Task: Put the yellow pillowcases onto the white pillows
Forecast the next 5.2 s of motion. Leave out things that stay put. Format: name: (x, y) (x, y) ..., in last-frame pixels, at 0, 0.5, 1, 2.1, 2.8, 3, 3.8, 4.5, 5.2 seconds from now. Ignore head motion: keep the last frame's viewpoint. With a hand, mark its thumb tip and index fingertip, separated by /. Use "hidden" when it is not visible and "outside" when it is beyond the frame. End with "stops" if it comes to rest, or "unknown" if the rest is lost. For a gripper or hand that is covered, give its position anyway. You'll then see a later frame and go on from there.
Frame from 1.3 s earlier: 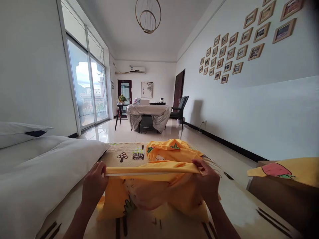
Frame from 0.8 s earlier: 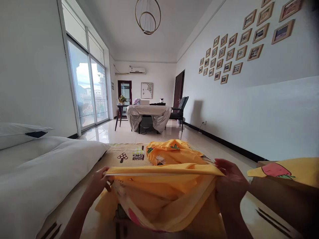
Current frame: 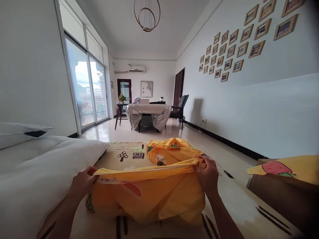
yellow rabbit-print pillowcase: (147, 191) (148, 202) (154, 197) (134, 183) (146, 202) (144, 205) (146, 198) (150, 203) (149, 199)
left hand: (98, 173)/(97, 175) (101, 177)/(102, 178) (105, 177)/(98, 184) (83, 167)/(79, 154) (91, 168)/(91, 163) (94, 167)/(94, 163) (148, 220)/(153, 220) (145, 203)/(143, 204) (146, 212)/(142, 209)
right hand: (195, 163)/(197, 157) (192, 165)/(189, 162) (207, 162)/(209, 159) (204, 154)/(201, 149) (199, 164)/(200, 160) (195, 165)/(196, 163) (160, 228)/(156, 222) (164, 209)/(162, 208) (155, 217)/(154, 218)

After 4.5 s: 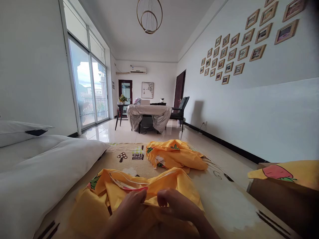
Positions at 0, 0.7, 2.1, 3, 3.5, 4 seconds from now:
yellow rabbit-print pillowcase: (149, 204) (148, 201) (144, 203) (152, 194) (154, 201) (150, 200)
left hand: (144, 204)/(142, 206) (144, 214)/(141, 210) (134, 188)/(135, 192) (109, 167)/(110, 168) (123, 181)/(116, 186) (99, 183)/(100, 186)
right hand: (163, 211)/(161, 210) (153, 219)/(152, 220) (203, 162)/(200, 160) (233, 170)/(233, 163) unknown

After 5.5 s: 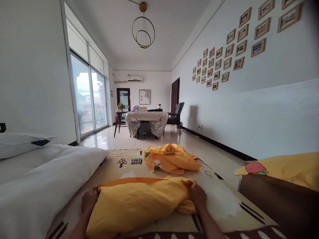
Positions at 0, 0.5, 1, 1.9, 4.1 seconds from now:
yellow rabbit-print pillowcase: (141, 203) (143, 179) (154, 138) (150, 159) outside
left hand: (95, 187)/(99, 190) (81, 155)/(82, 149) (44, 99)/(38, 99) (86, 113)/(88, 113) outside

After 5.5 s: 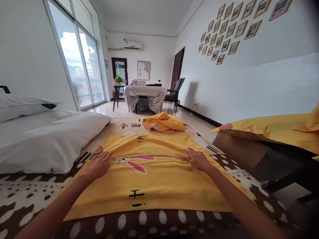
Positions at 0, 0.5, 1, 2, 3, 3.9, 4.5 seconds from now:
left hand: (108, 163)/(112, 154) (144, 146)/(144, 143) (114, 141)/(112, 139) (147, 142)/(148, 138) (145, 140)/(144, 137) (116, 140)/(114, 138) (149, 141)/(148, 139)
right hand: (184, 157)/(183, 151) (148, 146)/(147, 143) (178, 141)/(179, 138) (146, 141)/(146, 139) (163, 140)/(164, 137) (182, 139)/(186, 136) (151, 140)/(152, 138)

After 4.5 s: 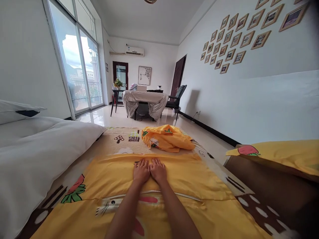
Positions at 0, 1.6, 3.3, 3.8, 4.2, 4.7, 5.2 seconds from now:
left hand: (149, 166)/(148, 161) (135, 182)/(138, 171) outside unknown
right hand: (152, 164)/(154, 160) (169, 178)/(170, 169) outside/(148, 225) unknown

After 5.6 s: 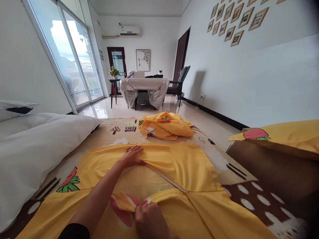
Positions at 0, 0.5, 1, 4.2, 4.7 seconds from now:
yellow rabbit-print pillowcase: (150, 186) (148, 189) (144, 188) (93, 185) (93, 185)
white pillow: (36, 156) (36, 156) outside (165, 134) hidden
left hand: (146, 163)/(144, 149) (112, 150)/(111, 143) (32, 166)/(28, 155) (125, 155)/(126, 146) unknown
right hand: (139, 219)/(138, 218) (130, 223)/(134, 218) (130, 216)/(132, 215) unknown

